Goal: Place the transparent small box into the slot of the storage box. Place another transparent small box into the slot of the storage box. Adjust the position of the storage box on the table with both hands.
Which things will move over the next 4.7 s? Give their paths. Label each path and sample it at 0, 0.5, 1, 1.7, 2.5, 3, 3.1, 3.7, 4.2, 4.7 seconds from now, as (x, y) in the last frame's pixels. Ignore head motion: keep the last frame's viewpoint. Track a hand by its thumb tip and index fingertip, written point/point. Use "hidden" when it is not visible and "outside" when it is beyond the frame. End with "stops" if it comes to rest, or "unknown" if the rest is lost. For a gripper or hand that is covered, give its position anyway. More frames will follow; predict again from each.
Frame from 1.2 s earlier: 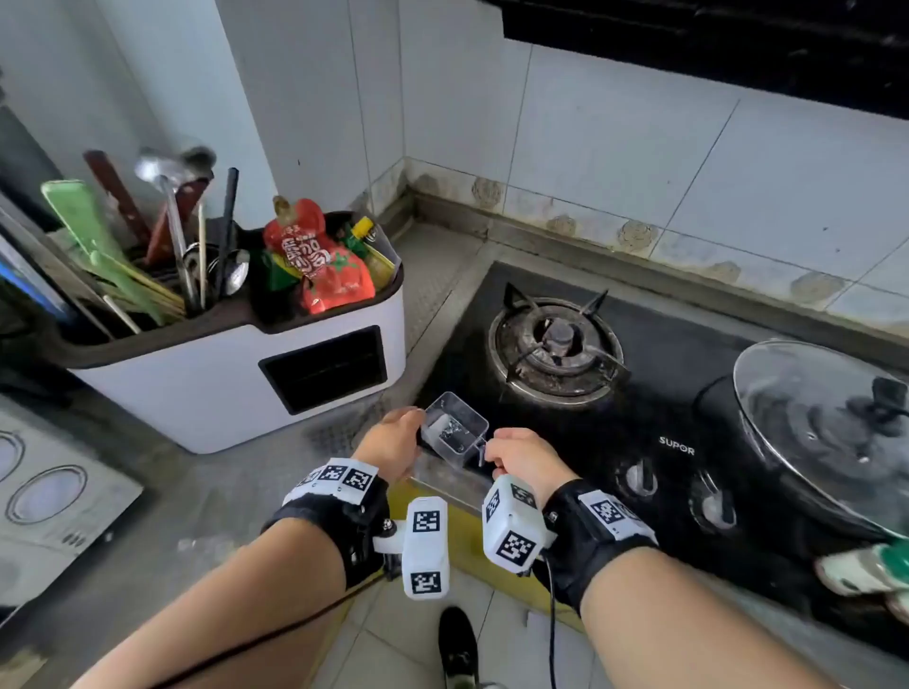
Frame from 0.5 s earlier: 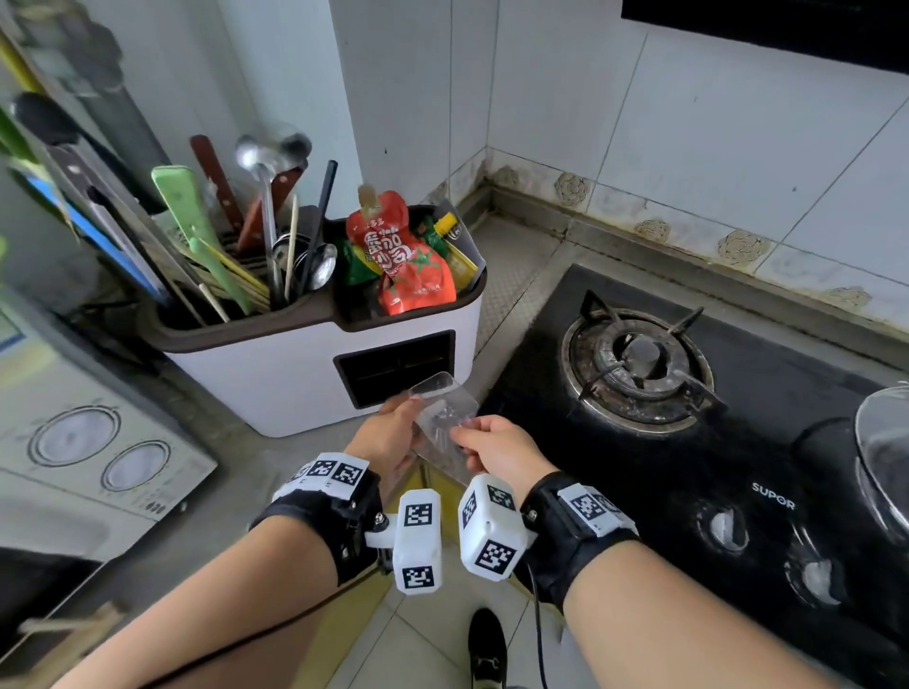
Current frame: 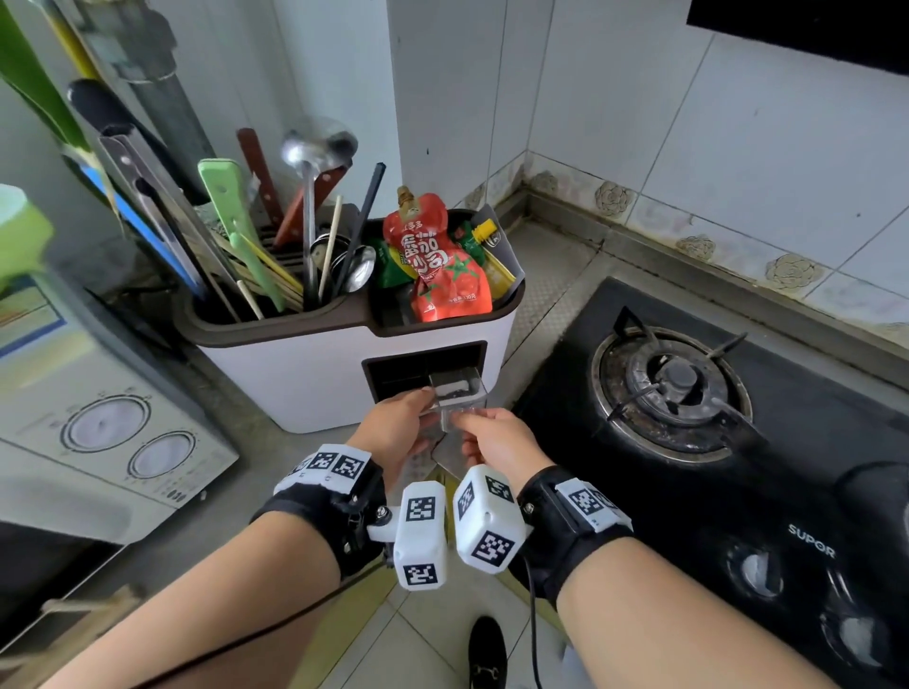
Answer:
transparent small box: (459, 398) (450, 382) stops
transparent small box: hidden hidden (293, 510) (372, 438) (405, 400) (400, 386) (391, 375) (393, 374) (393, 374) hidden
left hand: (430, 391)/(445, 402) (369, 394)/(386, 386) (261, 479)/(260, 471) (359, 446)/(356, 422) (392, 392)/(383, 389) (377, 376)/(383, 385) (364, 374)/(370, 380) (318, 332)/(311, 365) (330, 314)/(310, 357) (305, 276)/(265, 314)
right hand: (452, 418)/(461, 419) (442, 396)/(443, 388) (334, 491)/(330, 504) (384, 450)/(400, 441) (416, 387)/(422, 392) (408, 388)/(400, 392) (405, 383)/(397, 382) (496, 303)/(498, 325) (495, 314)/(494, 314) (452, 337)/(478, 328)

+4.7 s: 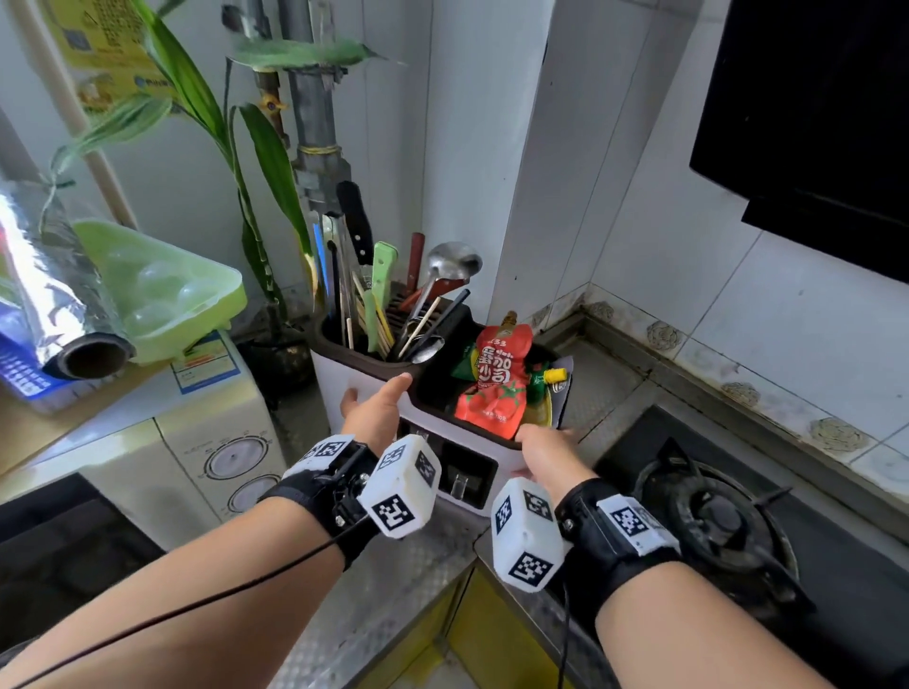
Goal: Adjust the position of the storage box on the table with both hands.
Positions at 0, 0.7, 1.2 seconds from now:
white and brown storage box with utensils: (433, 419) (419, 396) (420, 401)
left hand: (413, 366)/(361, 385) (379, 334)/(360, 361) (373, 328)/(365, 334)
right hand: (520, 437)/(540, 433) (471, 428)/(487, 428) (502, 403)/(515, 413)

